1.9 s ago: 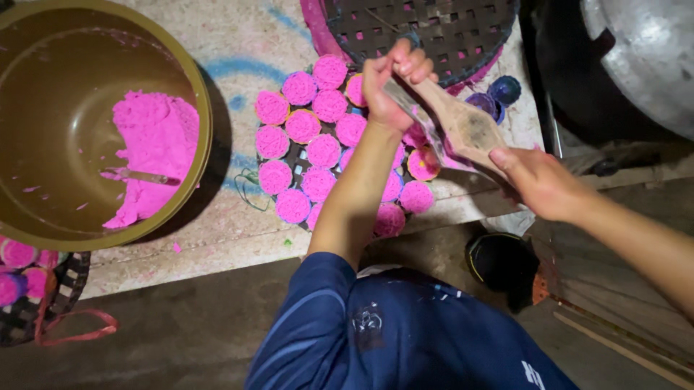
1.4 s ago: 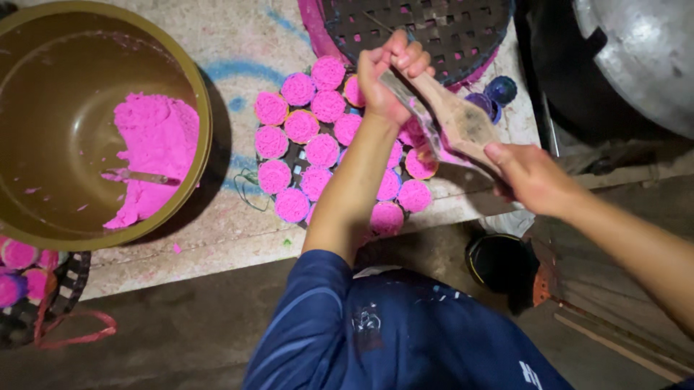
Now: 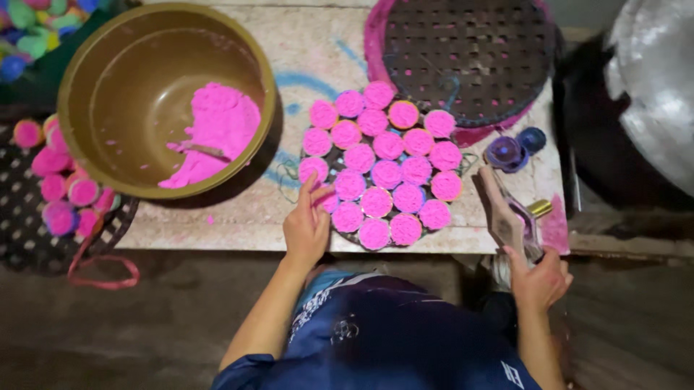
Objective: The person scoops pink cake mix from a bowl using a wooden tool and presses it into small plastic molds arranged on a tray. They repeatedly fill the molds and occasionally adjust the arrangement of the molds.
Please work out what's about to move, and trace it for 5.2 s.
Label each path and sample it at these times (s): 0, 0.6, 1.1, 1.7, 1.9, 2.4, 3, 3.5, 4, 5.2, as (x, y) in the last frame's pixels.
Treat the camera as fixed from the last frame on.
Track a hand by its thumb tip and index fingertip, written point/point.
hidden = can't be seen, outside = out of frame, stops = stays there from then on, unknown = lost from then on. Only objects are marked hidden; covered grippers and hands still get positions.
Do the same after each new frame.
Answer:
wooden dough press with brass nozzle: (510, 222) (470, 212) hidden hidden hidden hidden (462, 205) stops
green plastic mold: hidden hidden hidden hidden hidden hidden (290, 74) (319, 98) (347, 102) (320, 98)
pink plastic mold: hidden hidden hidden hidden hidden hidden (213, 80) (281, 112) (289, 108) (289, 108)
yellow plastic mold: hidden hidden hidden hidden hidden hidden hidden (179, 120) (238, 158) (265, 140)
pink plastic mold: hidden hidden hidden hidden hidden hidden hidden (176, 190) (232, 216) (243, 172)
yellow plastic mold: hidden hidden hidden hidden hidden hidden hidden (173, 154) (229, 186) (236, 150)
left hand: (322, 205)/(312, 169) (197, 217)/(196, 195) outside (49, 66)/(33, 36) (68, 88)/(51, 42) (67, 90)/(68, 61) outside (171, 178)/(167, 138) (228, 210)/(227, 175) (239, 169)/(235, 132)
right hand: (505, 249)/(541, 250) (480, 236)/(495, 230) (207, 149)/(212, 141) (26, 47)/outside (60, 61)/(12, 24) (3, 5)/outside (280, 97)/(289, 76) (321, 115)/(323, 93) (350, 120)/(355, 107) (241, 186)/(242, 153)

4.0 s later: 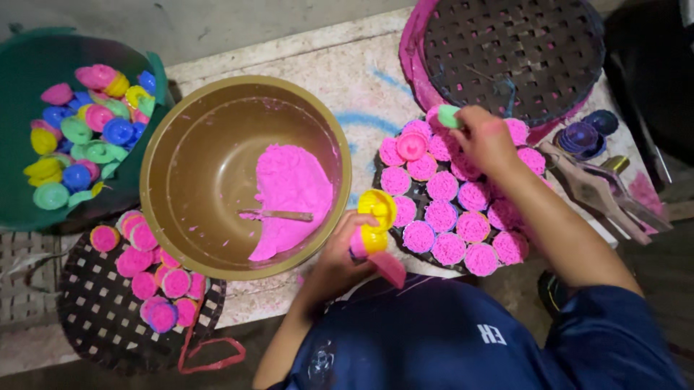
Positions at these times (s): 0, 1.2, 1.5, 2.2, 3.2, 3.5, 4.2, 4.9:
yellow plastic mold: (376, 206) (401, 175) stops
pink plastic mold: (387, 268) (398, 222) (426, 217) hidden (407, 200) stops
yellow plastic mold: (372, 237) (374, 199) (383, 199) (443, 199) (435, 221) stops
pink plastic mold: hidden hidden hidden (433, 205) (436, 183) stops
pink plastic mold: hidden hidden hidden hidden (446, 188) (439, 159) (441, 150) (441, 150)
blue plastic mold: hidden hidden (366, 216) (416, 217) (379, 193) (401, 174) (464, 138) hidden
left hand: (383, 262)/(374, 228) (387, 218)/(375, 181) (397, 215)/(383, 181) (430, 235)/(433, 175) (393, 209)/(365, 165) (414, 189)/(385, 142) (440, 166)/(446, 154) (316, 208)/(314, 194)
right hand: (454, 133)/(458, 119) (405, 237)/(401, 203) (431, 205)/(429, 193) (433, 219)/(444, 184) (454, 179)/(455, 171) (448, 148)/(450, 142) (479, 128)/(483, 116) (451, 151)/(455, 133)

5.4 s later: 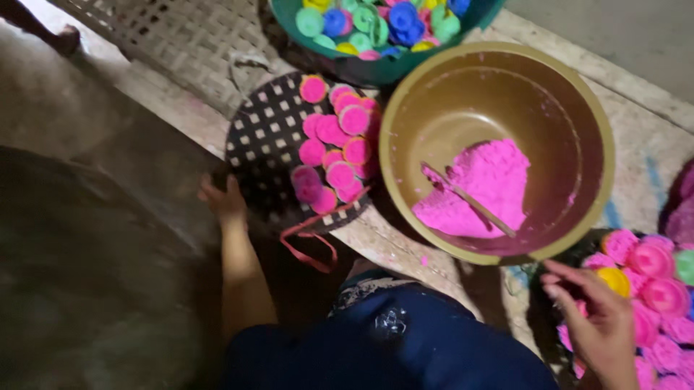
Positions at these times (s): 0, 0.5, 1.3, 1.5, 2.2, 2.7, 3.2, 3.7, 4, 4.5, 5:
brown bowl of pink mix: (497, 153) (497, 153) (497, 153) (497, 153) (556, 145) (451, 188) (427, 182) (372, 156) (332, 156) (311, 146) (333, 117)
green basin of plastic molds: (385, 22) (385, 22) (385, 22) (385, 22) (385, 22) (385, 22) (385, 22) (385, 22) (385, 22) outside (586, 34)
black woven tray with red strap: (306, 152) (286, 145) (184, 107) (136, 64) outside stops
left hand: (230, 168)/(202, 166) (230, 173)/(237, 161) (148, 159)/(157, 147) (112, 119)/(124, 107) (247, 37)/(238, 34) (360, 44)/(345, 28) (356, 87)/(358, 69) (287, 129)/(293, 98) (247, 139)/(244, 99) (226, 143)/(220, 107) (252, 129)/(238, 92)
right hand: (552, 290)/(552, 266) (354, 217)/(351, 208) (294, 148)/(298, 128) (297, 86)/(304, 63) (459, 180)/(466, 165) (367, 244)/(381, 224) (462, 278)/(483, 276) (480, 206)/(489, 191) (464, 82)/(479, 37) (502, 91)/(500, 81) (549, 79)/(578, 26)

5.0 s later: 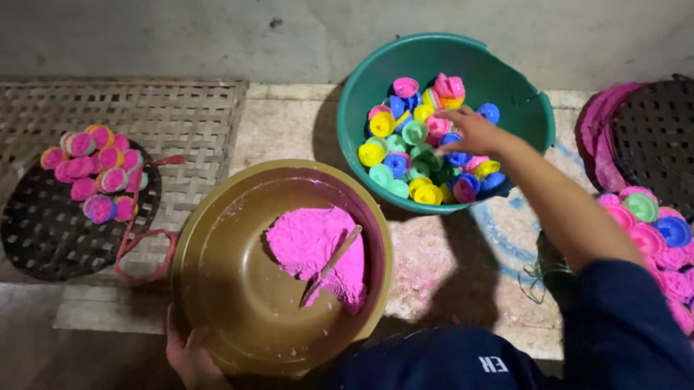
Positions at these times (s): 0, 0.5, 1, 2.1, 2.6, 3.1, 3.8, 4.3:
brown bowl of pink mix: (282, 271) (288, 263) (265, 251) (308, 225) stops
yellow plastic mold: hidden hidden hidden (601, 272) (592, 266) (676, 266) outside outside
green plastic mold: hidden hidden hidden (675, 315) (659, 275) stops
pink plastic mold: hidden hidden (466, 144) outside outside (686, 259) (672, 238) (672, 238)
left hand: (208, 329)/(177, 299) (216, 310)/(186, 285) (248, 271)/(221, 251) (636, 271)/(626, 250) (624, 265)/(618, 244) (692, 268)/outside outside (492, 145)/(482, 111)
right hand: (440, 157)/(436, 113) (419, 150)/(406, 130) (473, 158)/(467, 132) outside outside outside outside outside

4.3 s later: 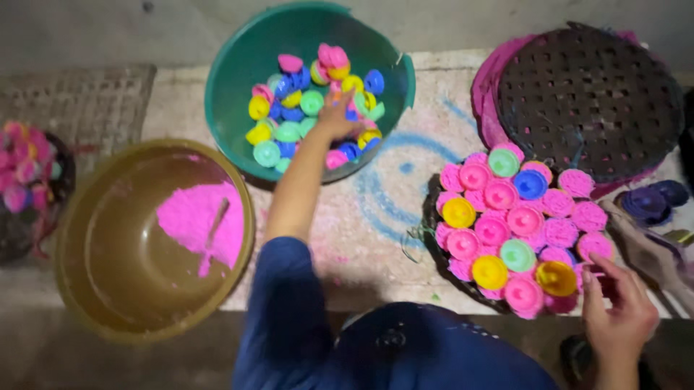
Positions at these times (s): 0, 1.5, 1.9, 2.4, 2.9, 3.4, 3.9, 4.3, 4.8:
blue plastic mold: hidden (617, 260) (613, 253) (567, 227) stops
blue plastic mold: hidden hidden hidden (616, 257) (582, 254) (584, 253) (586, 251) (609, 239) (609, 239)
green plastic mold: hidden hidden hidden hidden hidden hidden hidden (358, 119) (496, 224)
blue plastic mold: hidden hidden hidden hidden hidden hidden hidden (342, 99) (437, 221)
blue plastic mold: hidden hidden hidden hidden hidden hidden hidden (330, 60) (425, 179)
left hand: (366, 127)/(354, 89) (546, 277)/(565, 232) (484, 255)/(482, 220) (339, 151)/(331, 127) (314, 149)/(303, 116) (311, 157)/(313, 127) (313, 128)/(313, 119) (330, 96)/(330, 71) (423, 209)/(422, 194)
right hand: (589, 273)/(594, 262) (607, 246)/(612, 240) (594, 234)/(599, 226) (621, 244)/(627, 237) (581, 247)/(590, 238) (542, 233)/(554, 222) (598, 254)/(600, 247) (528, 220)/(528, 210) (500, 219)/(502, 212)

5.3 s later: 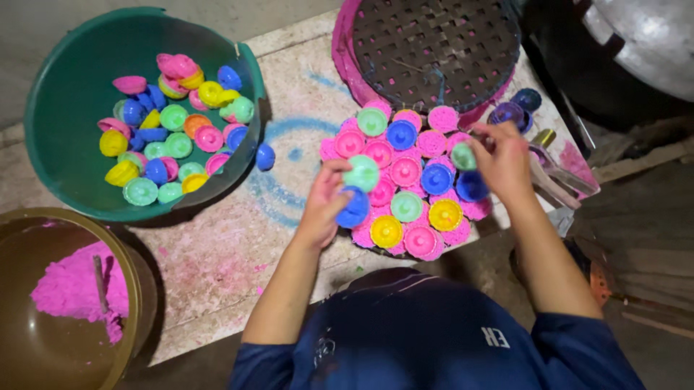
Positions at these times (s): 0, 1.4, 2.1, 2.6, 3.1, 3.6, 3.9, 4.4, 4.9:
wooden dough press with brass nozzle: (553, 175) (553, 175) (553, 175) (553, 175) (553, 175) (601, 164) (537, 157) (531, 142) (420, 179)
green plastic mold: (361, 173) (433, 151) stops
blue plastic mold: (351, 207) (457, 130) stops
blue plastic mold: (265, 157) (294, 153) (432, 103) (433, 115) (424, 121) stops
left hand: (354, 195)/(350, 167) (296, 167)/(293, 143) (410, 118)/(416, 77) (403, 146)/(392, 108) (295, 218)/(280, 201) (331, 181)/(321, 155) (399, 172)/(400, 158) (387, 200)/(388, 198) (324, 149)/(359, 122)
right hand: (470, 143)/(476, 129) (481, 104)/(483, 98) (440, 97)/(435, 95) (442, 110)/(442, 103) (533, 186)/(559, 144) (601, 214)/(607, 193) (567, 216)/(543, 210) (552, 212)/(525, 187) (482, 197)/(461, 217)

